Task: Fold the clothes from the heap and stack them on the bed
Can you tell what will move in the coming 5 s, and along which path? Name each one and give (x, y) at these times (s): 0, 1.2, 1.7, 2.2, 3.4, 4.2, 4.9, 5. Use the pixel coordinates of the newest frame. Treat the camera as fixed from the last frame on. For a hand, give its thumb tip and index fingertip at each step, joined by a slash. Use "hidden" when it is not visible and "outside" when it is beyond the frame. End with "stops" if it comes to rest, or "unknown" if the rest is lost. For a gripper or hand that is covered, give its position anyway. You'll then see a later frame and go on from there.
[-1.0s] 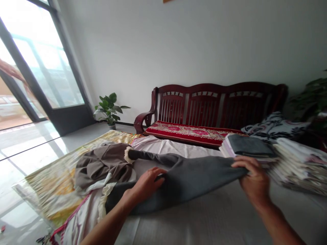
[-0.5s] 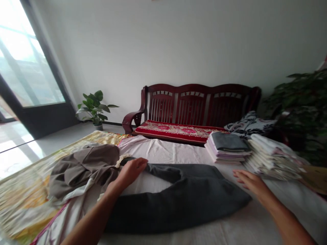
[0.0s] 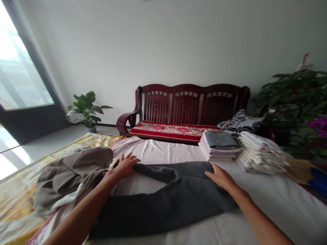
dark gray pants with lace cuffs: (181, 185) (194, 185) (192, 186) (192, 186) (190, 185) (187, 182) (191, 182) (193, 183)
left hand: (132, 170)/(139, 163) (136, 151)/(135, 147) unknown
right hand: (206, 171)/(207, 168) (226, 168)/(228, 169) (224, 172)/(229, 172) (228, 173)/(232, 173) (191, 173)/(190, 174) (190, 165)/(186, 160) (206, 168)/(206, 161) (210, 168)/(209, 161)

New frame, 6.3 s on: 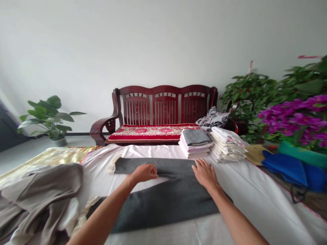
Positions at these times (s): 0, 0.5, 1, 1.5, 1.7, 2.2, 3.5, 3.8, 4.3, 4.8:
dark gray pants with lace cuffs: (175, 186) (169, 187) (176, 186) (167, 187) (169, 189) (174, 188) (180, 182) (180, 181) (181, 181) (172, 183)
left hand: (155, 172)/(155, 173) (165, 171)/(165, 162) (136, 166)/(135, 158) (166, 204)/(164, 186) (147, 205)/(147, 186) (119, 206)/(119, 189) (175, 189)/(176, 181) (176, 189)/(176, 183) (177, 189)/(176, 179) (167, 177)/(164, 170)
right hand: (195, 166)/(195, 160) (169, 171)/(170, 162) (192, 169)/(194, 161) (169, 189)/(169, 175) (179, 188)/(180, 174) (206, 182)/(206, 171) unknown

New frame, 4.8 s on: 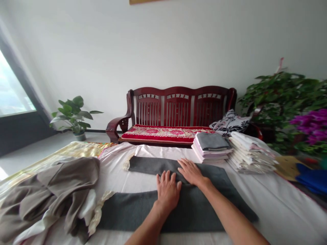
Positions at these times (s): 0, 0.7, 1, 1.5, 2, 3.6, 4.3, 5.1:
dark gray pants with lace cuffs: (185, 189) (190, 191) (189, 191) (187, 192) (188, 192) (185, 172) (182, 197) (184, 195)
left hand: (180, 181)/(176, 174) (148, 162)/(146, 155) (147, 168)/(146, 161) (132, 211)/(136, 192) (101, 232)/(119, 217) (114, 154)/(118, 150) (129, 155)/(129, 154) (125, 188)/(123, 188)
right hand: (180, 168)/(179, 161) (205, 176)/(206, 167) (207, 176)/(208, 168) (203, 204)/(199, 186) (241, 214)/(231, 196) (250, 165)/(243, 161) (229, 180)/(229, 171) (237, 194)/(235, 181)

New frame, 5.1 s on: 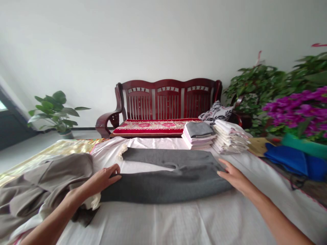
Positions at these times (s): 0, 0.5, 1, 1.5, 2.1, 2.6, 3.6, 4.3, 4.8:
dark gray pants with lace cuffs: (175, 176) (175, 176) (175, 176) (183, 175) (173, 175) (176, 177) (175, 178) (165, 172) (182, 176)
left hand: (120, 177)/(118, 177) (149, 196)/(156, 188) (165, 191)/(165, 197) (178, 177)/(182, 172) (174, 160)/(173, 154) (138, 151)/(136, 146) (139, 197)/(144, 181) (184, 184)/(187, 170) (179, 183)/(181, 175)
right hand: (217, 170)/(216, 161) (214, 176)/(214, 167) (214, 165)/(208, 166) (197, 152)/(199, 153) (176, 159)/(175, 152) (189, 160)/(189, 152) (197, 193)/(192, 178) (212, 162)/(216, 168) (214, 164)/(218, 170)

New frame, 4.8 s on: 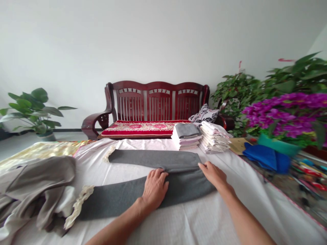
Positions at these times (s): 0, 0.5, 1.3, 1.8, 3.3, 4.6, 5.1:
dark gray pants with lace cuffs: (170, 176) (170, 176) (165, 170) (159, 170) (162, 173) (159, 175) (158, 175)
left hand: (166, 182)/(169, 175) (164, 171)/(163, 170) (156, 163)/(159, 160) (144, 173)/(142, 174) (112, 168)/(115, 165) (124, 192)/(129, 184) (109, 184)/(122, 179)
right hand: (200, 163)/(203, 168) (200, 163)/(202, 157) (202, 159)/(198, 152) (194, 128)/(195, 118) unknown

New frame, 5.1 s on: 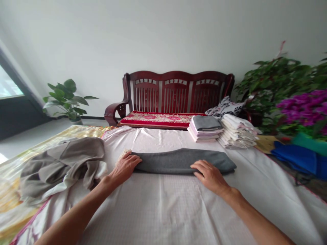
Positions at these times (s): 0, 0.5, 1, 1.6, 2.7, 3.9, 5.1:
left hand: (132, 164)/(143, 161) (128, 163)/(140, 158) (134, 173)/(140, 164) (181, 148)/(178, 149) (182, 149)/(182, 146) (189, 167)/(190, 156) (120, 164)/(132, 156)
right hand: (196, 169)/(191, 168) (203, 173)/(190, 169) (196, 168)/(190, 162) (210, 155)/(208, 150) (208, 155)/(208, 148) (196, 159)/(195, 151) (196, 161)/(195, 155)

